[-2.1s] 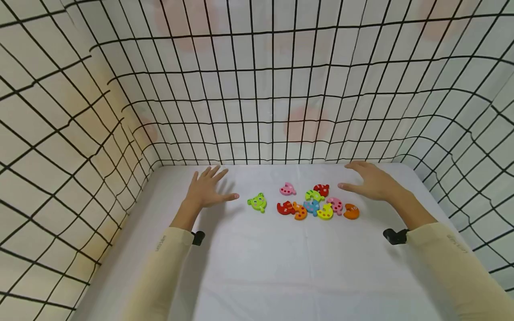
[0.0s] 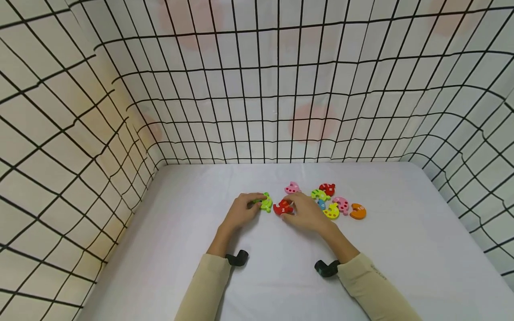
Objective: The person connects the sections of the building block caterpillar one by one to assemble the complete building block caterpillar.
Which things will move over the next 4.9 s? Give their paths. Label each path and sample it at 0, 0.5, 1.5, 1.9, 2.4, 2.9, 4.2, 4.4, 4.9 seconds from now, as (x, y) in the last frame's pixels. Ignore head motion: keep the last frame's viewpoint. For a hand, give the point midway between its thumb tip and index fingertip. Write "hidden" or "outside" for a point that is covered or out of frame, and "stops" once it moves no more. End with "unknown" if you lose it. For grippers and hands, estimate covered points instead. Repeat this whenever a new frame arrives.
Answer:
red caterpillar body block: (282, 209) (273, 210) stops
orange dotted caterpillar body block: (304, 208) (304, 208) (304, 208) (304, 208) (305, 210) (303, 211) (281, 212) stops
right hand: (286, 208) (276, 209) (275, 211) (292, 205) (304, 211) (302, 211) (281, 213) stops

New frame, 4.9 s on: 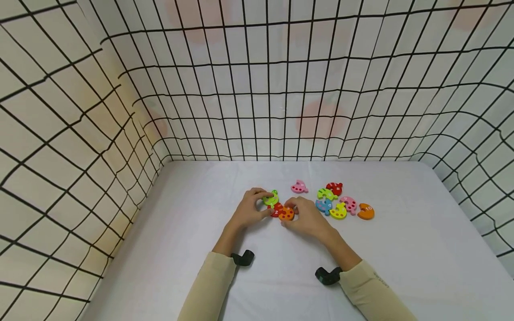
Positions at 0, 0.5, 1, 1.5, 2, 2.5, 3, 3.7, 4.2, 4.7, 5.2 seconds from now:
light pink caterpillar body block: (299, 187) (299, 187) (299, 187) (299, 192) (297, 192) (298, 195) (296, 200) (289, 205) stops
right hand: (287, 214) (298, 200) (301, 187) (300, 192) (298, 193) (299, 196) (298, 201) (291, 207) (292, 209) (303, 204) (328, 196)

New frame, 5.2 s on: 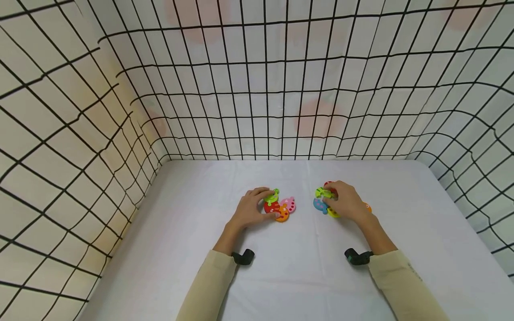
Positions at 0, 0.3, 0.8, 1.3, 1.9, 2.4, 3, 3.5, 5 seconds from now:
green caterpillar body block: (324, 193) (321, 193) (313, 192) (312, 191) (314, 189) (306, 192) (294, 197) stops
right hand: (326, 194) (323, 194) (316, 192) (313, 193) (315, 190) (308, 194) (296, 198) (298, 199) (323, 205)

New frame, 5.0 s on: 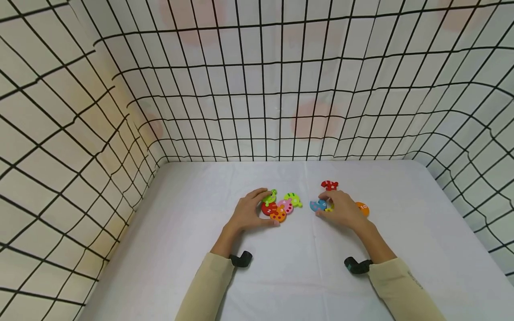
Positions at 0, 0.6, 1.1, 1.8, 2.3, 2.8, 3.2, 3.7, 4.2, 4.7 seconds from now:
blue caterpillar body block: (319, 205) (316, 206) (312, 202) (301, 202) stops
right hand: (321, 206) (318, 206) (314, 201) (301, 201) (301, 201) (301, 203) (319, 199) (334, 206) (331, 210) (329, 208)

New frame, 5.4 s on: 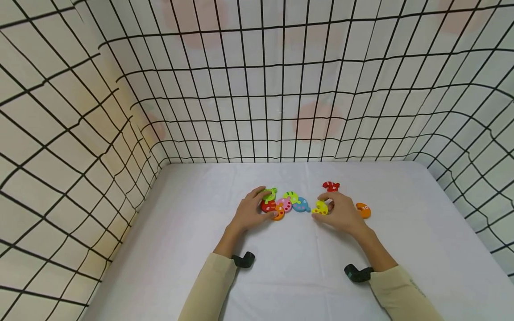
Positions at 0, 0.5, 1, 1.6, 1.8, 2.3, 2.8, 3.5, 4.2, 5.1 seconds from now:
yellow caterpillar body block: (320, 209) (310, 207) (310, 210) stops
red caterpillar body block: (331, 186) (331, 186) (331, 186) (331, 186) (330, 188) (330, 189) (331, 192) (323, 196) (316, 204) (315, 203)
right hand: (319, 208) (310, 207) (309, 209) (330, 201) (334, 195) (333, 191) (333, 195) (325, 198) (318, 206) (328, 203)

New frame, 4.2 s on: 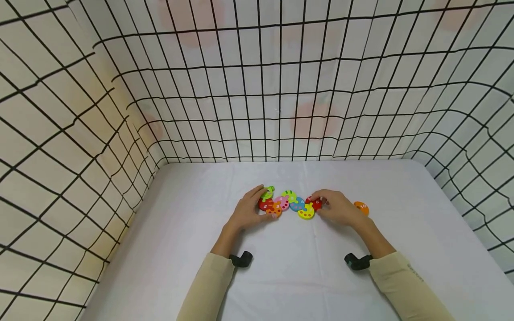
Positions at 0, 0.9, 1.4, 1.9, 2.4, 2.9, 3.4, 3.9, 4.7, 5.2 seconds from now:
pink dotted caterpillar body block: hidden hidden (344, 204) (344, 205) (340, 201) (331, 195) (322, 194) stops
right hand: (317, 205) (326, 202) (344, 206) (345, 207) (341, 203) (333, 195) (325, 195) (323, 195) (335, 197) (355, 203)

